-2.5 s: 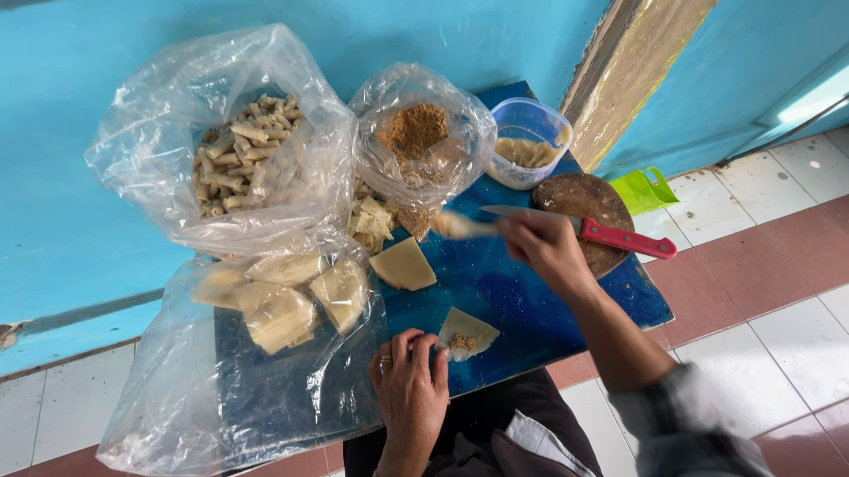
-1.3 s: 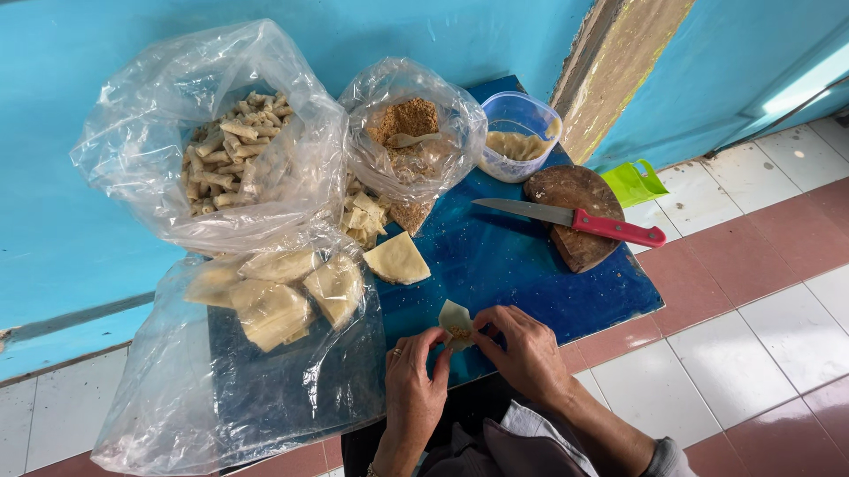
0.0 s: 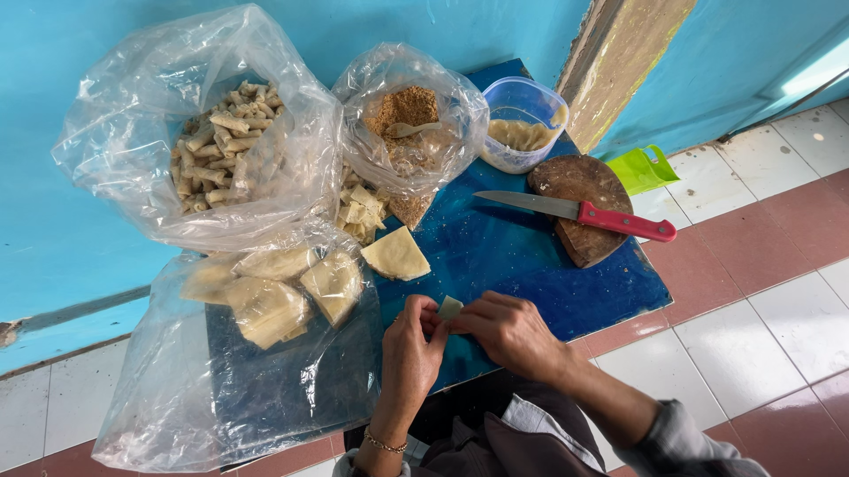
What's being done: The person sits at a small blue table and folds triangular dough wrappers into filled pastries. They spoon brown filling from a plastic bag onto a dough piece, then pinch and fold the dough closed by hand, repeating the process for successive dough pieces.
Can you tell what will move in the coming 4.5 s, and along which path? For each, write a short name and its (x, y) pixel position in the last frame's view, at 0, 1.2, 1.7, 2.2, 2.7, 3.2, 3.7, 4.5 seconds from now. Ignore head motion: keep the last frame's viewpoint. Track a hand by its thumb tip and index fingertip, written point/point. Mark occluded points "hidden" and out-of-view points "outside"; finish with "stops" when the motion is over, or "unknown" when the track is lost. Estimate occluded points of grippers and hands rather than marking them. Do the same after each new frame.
left hand: (448, 323)/(435, 311) (451, 325)/(447, 320) (449, 331)/(446, 328) (458, 333)/(455, 324) stops
right hand: (463, 332)/(452, 321) (460, 317)/(462, 311) (461, 334)/(465, 324) (493, 245)/(496, 214) (511, 171)/(510, 155) (503, 167)/(505, 154) (510, 199)/(495, 183) (480, 310)/(449, 312)

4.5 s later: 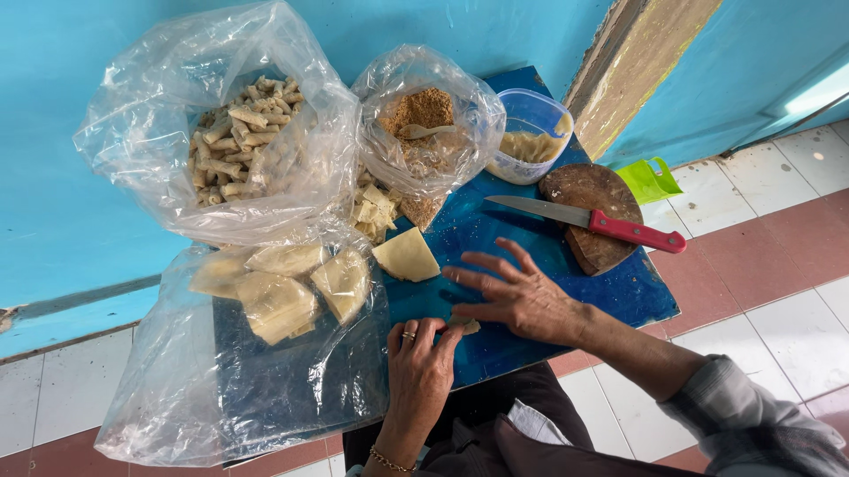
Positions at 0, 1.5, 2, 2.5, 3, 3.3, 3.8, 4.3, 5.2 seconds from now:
dough wrapper with brown filling: (464, 326) (455, 315) (454, 295) (347, 188) hidden hidden hidden hidden hidden
triangular dough wrapper: hidden hidden hidden hidden (398, 253) (411, 247) (465, 315) (478, 322) (478, 322)
left hand: (452, 342)/(460, 326) (452, 324)/(450, 311) (446, 309)/(443, 289) (439, 302)/(438, 289) (400, 299)/(398, 280) (424, 301)/(419, 269) (426, 307)/(431, 285) (451, 351)/(457, 332) (454, 351)/(459, 331)
right hand: (486, 315)/(456, 316) (472, 323)/(467, 306) (462, 319)/(462, 282) (371, 198)/(360, 171) (412, 264)/(415, 252) (424, 231)/(424, 224) (494, 330)/(476, 314) (517, 260)/(511, 237) (516, 202)/(519, 175)

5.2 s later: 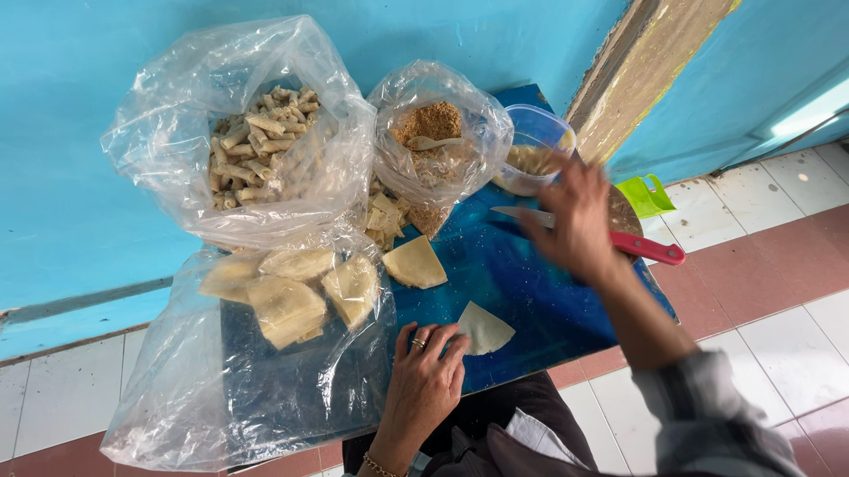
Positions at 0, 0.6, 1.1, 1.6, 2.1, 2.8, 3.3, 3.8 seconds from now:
small pale plastic spoon: (432, 143) (432, 143) (432, 143) (432, 143) (435, 141) (437, 139) (449, 155) (485, 259)
right hand: (521, 213)/(524, 187) (518, 289)/(474, 282) (519, 302)/(505, 296) (540, 190)/(538, 177) (440, 143)/(441, 142) (452, 138)/(457, 145) (464, 153)/(463, 157) (515, 258)/(511, 256)

